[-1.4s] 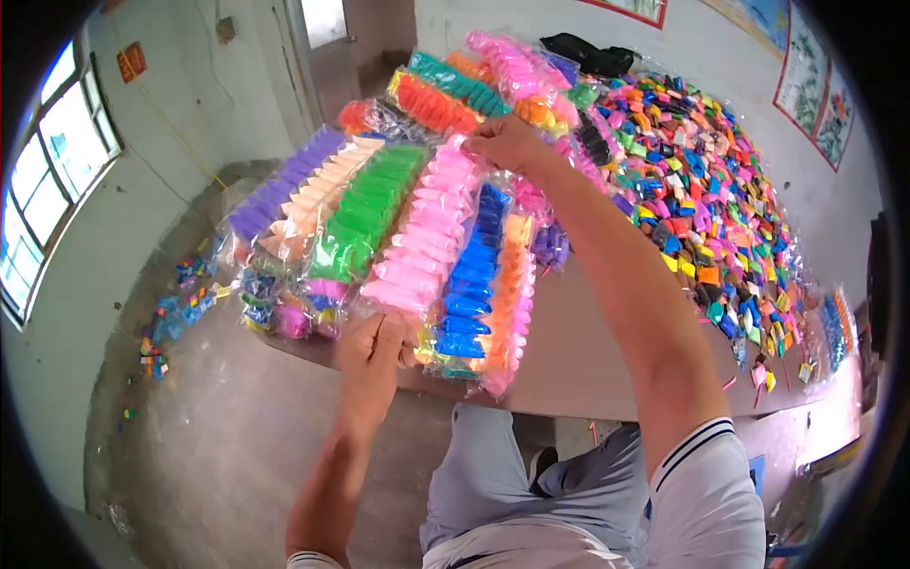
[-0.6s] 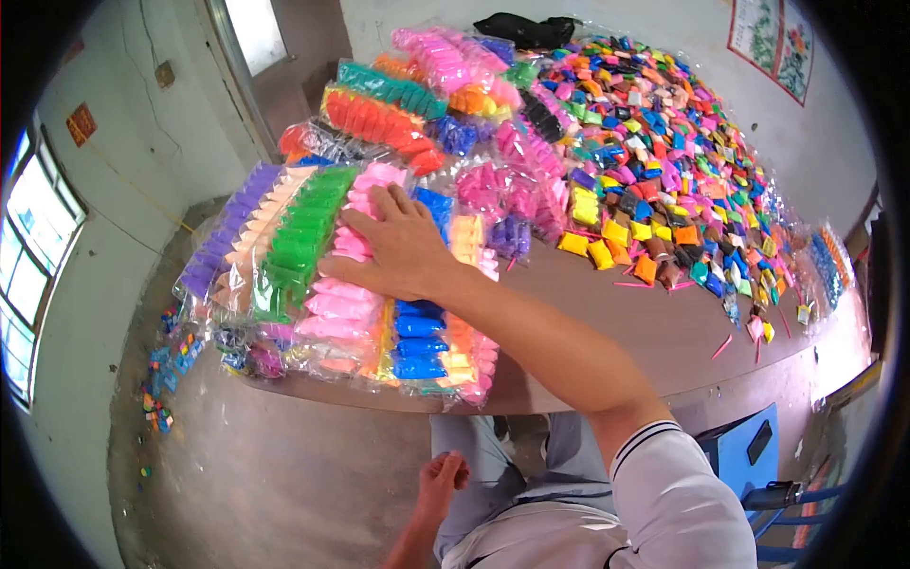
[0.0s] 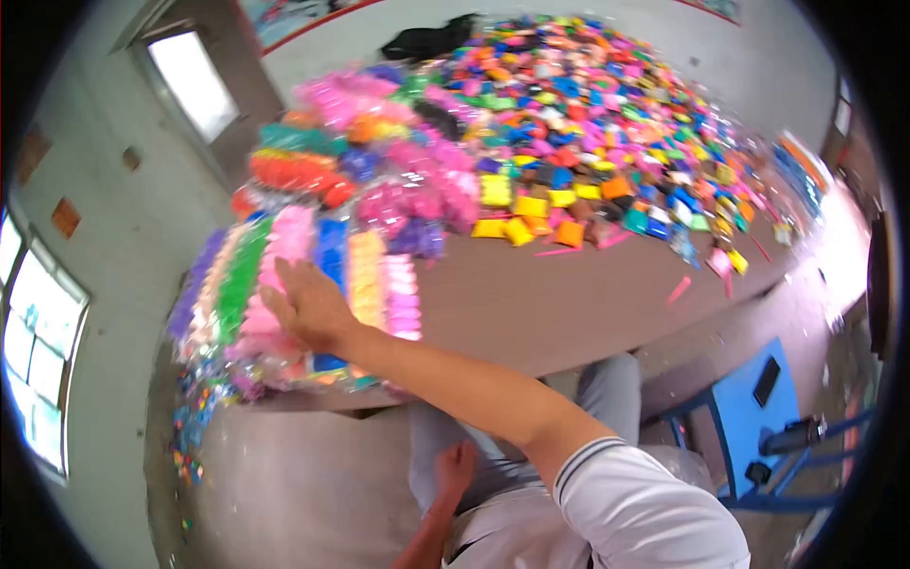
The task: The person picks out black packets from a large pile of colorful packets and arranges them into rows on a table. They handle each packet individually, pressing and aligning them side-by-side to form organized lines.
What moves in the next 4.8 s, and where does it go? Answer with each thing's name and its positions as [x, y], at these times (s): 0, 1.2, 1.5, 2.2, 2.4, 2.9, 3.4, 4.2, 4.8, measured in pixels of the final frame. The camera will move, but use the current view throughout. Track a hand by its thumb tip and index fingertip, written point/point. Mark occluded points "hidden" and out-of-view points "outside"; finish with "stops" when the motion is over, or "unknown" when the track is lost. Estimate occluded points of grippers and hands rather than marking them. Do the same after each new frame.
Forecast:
black packet: hidden [627, 186] [627, 186] [627, 186] [627, 186] [624, 204] [522, 277] [523, 285] [527, 288]
left hand: [468, 444]/[468, 458] [538, 294]/[533, 299] [537, 295]/[532, 300] [536, 299]/[530, 302] [539, 301]/[532, 304] [540, 294]/[530, 306] [516, 278]/[521, 294] [521, 284]/[527, 285] [523, 291]/[522, 297]
right hand: [273, 297]/[289, 265] [587, 288]/[590, 289] [586, 291]/[589, 292] [583, 295]/[588, 299] [591, 281]/[597, 281] [617, 214]/[617, 203] [532, 267]/[526, 271] [529, 273]/[526, 282] [524, 280]/[530, 289]

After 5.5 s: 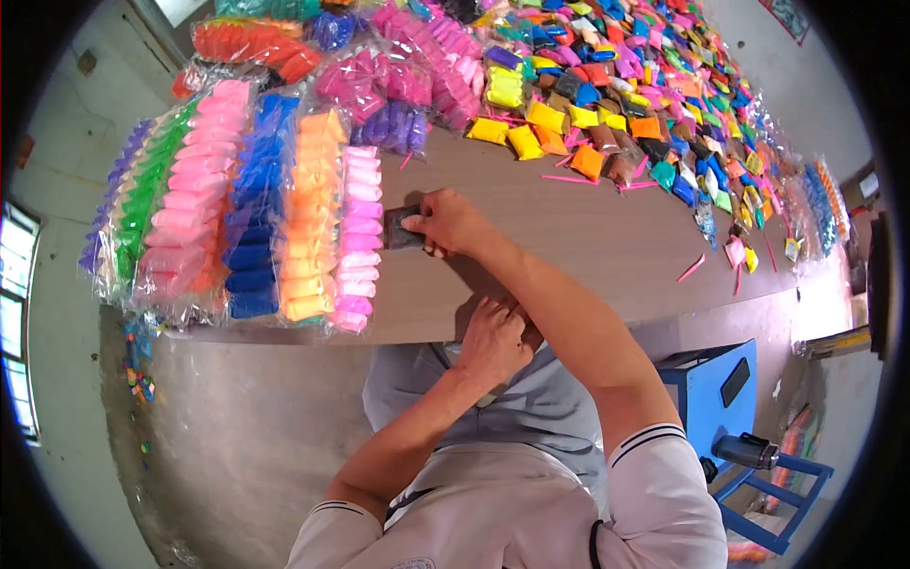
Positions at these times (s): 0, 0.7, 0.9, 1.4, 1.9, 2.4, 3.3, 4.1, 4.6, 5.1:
left hand: [531, 331]/[529, 313] [530, 336]/[531, 317] [543, 331]/[532, 330] [548, 308]/[529, 321] [546, 278]/[532, 294] [542, 278]/[528, 293] [541, 280]/[530, 292] [537, 281]/[525, 294] [533, 279]/[516, 290] [534, 285]/[514, 295]
right hand: [407, 224]/[424, 233] [401, 237]/[399, 217] [495, 233]/[492, 225] [725, 382]/[730, 391] [720, 379]/[721, 404] [725, 379]/[727, 396] [728, 380]/[727, 385] [725, 374]/[726, 383] [724, 382]/[733, 403] [616, 402]/[623, 395]

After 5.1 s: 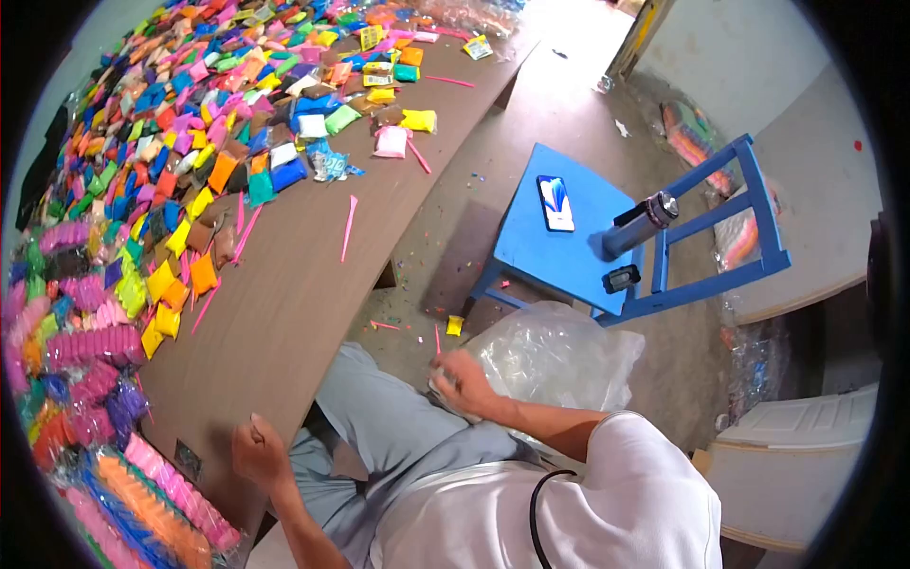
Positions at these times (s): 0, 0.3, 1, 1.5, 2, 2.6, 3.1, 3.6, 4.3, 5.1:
black packet: [157, 227] [157, 227] [157, 227] [157, 227] [157, 227] [157, 227] [155, 226] [211, 399] [208, 419] [206, 420]
left hand: [254, 416]/[256, 434] [257, 424]/[261, 441] [272, 434]/[276, 452] [265, 436]/[272, 454] [231, 411]/[235, 422] [236, 409]/[238, 424] [229, 408]/[231, 424] [206, 414]/[220, 426] [209, 426]/[223, 426] [217, 425]/[226, 434]
right hand: [436, 379]/[437, 366] [414, 411]/[424, 408] [273, 410]/[287, 397] [244, 391]/[265, 386] [249, 391]/[266, 385] [152, 211]/[157, 211] [156, 236]/[150, 216] [210, 399]/[211, 399] [208, 422]/[215, 421] [203, 411]/[212, 412]

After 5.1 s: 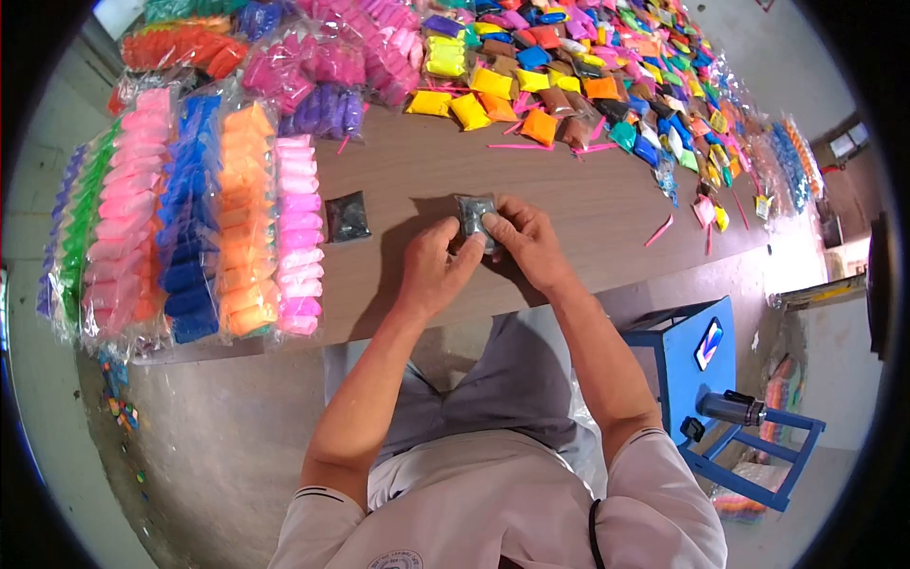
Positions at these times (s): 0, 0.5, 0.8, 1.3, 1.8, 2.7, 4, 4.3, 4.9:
black packet: [476, 222] [456, 192] [392, 204] [389, 209] [379, 212] [375, 205] stops
black packet: [610, 110] [610, 110] [610, 110] [610, 110] [610, 110] [614, 110] [473, 233] [476, 236] [485, 240]
left hand: [478, 237]/[459, 249] [476, 240]/[462, 249] [481, 260]/[470, 264] [482, 265]/[470, 270] [479, 264]/[470, 266] [490, 263]/[475, 270] [481, 241]/[466, 251] stops
right hand: [486, 214]/[479, 222] [458, 183]/[460, 193] [394, 199]/[408, 200] [394, 212]/[397, 195] [383, 224]/[384, 194] [633, 116]/[641, 110] [490, 248]/[483, 239] [493, 238]/[500, 250] [491, 239]/[488, 257]

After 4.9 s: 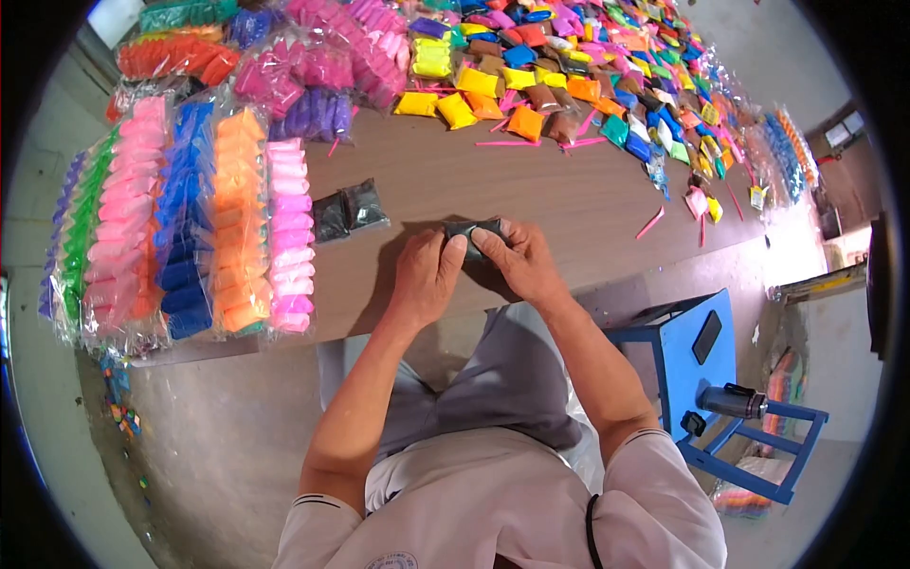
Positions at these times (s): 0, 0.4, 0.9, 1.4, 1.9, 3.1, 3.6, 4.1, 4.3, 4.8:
black packet: [473, 236] [472, 238] [467, 255] [464, 232] [466, 233] [397, 191] stops
left hand: [462, 239]/[449, 250] [458, 236]/[448, 251] [452, 232]/[449, 254] [468, 236]/[454, 249] [469, 251]/[459, 246] [467, 259]/[457, 264] [471, 259]/[461, 266] [474, 261]/[463, 267] [471, 261]/[459, 268] [472, 260]/[466, 264]
right hand: [476, 233]/[474, 252] [474, 240]/[465, 243] [465, 251]/[467, 260] [474, 230]/[473, 233] [466, 237]/[469, 240] [402, 194]/[400, 170] [412, 189]/[411, 171] [616, 148]/[616, 141] [665, 132]/[664, 132] [651, 92]/[666, 98]

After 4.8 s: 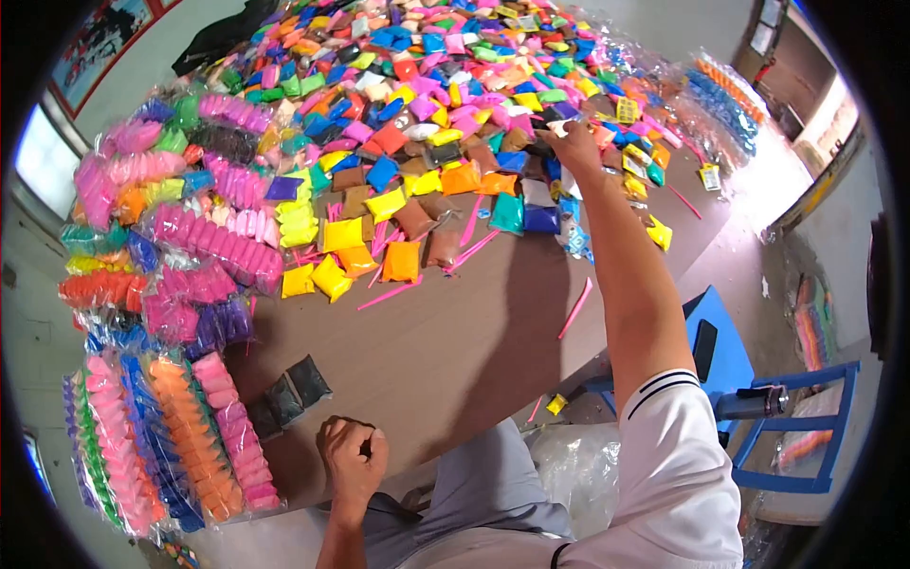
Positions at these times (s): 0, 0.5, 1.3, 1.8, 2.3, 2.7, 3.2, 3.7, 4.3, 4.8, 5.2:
black packet: hidden [514, 229] [375, 420] [384, 424] [375, 410] [351, 348] [331, 364] stops
left hand: [378, 435]/[372, 440] [376, 433]/[370, 439] [362, 444]/[360, 432] [378, 451]/[372, 436] [355, 434]/[360, 440] [368, 436]/[364, 447] stops
right hand: [541, 134]/[563, 130] [523, 233]/[524, 239] [363, 433]/[371, 439] [359, 434]/[359, 430] [362, 428]/[365, 432] [339, 357]/[344, 331] [322, 381]/[312, 353] [309, 397]/[294, 369] [345, 326]/[345, 317] [445, 169]/[444, 148] [437, 157]/[431, 137]

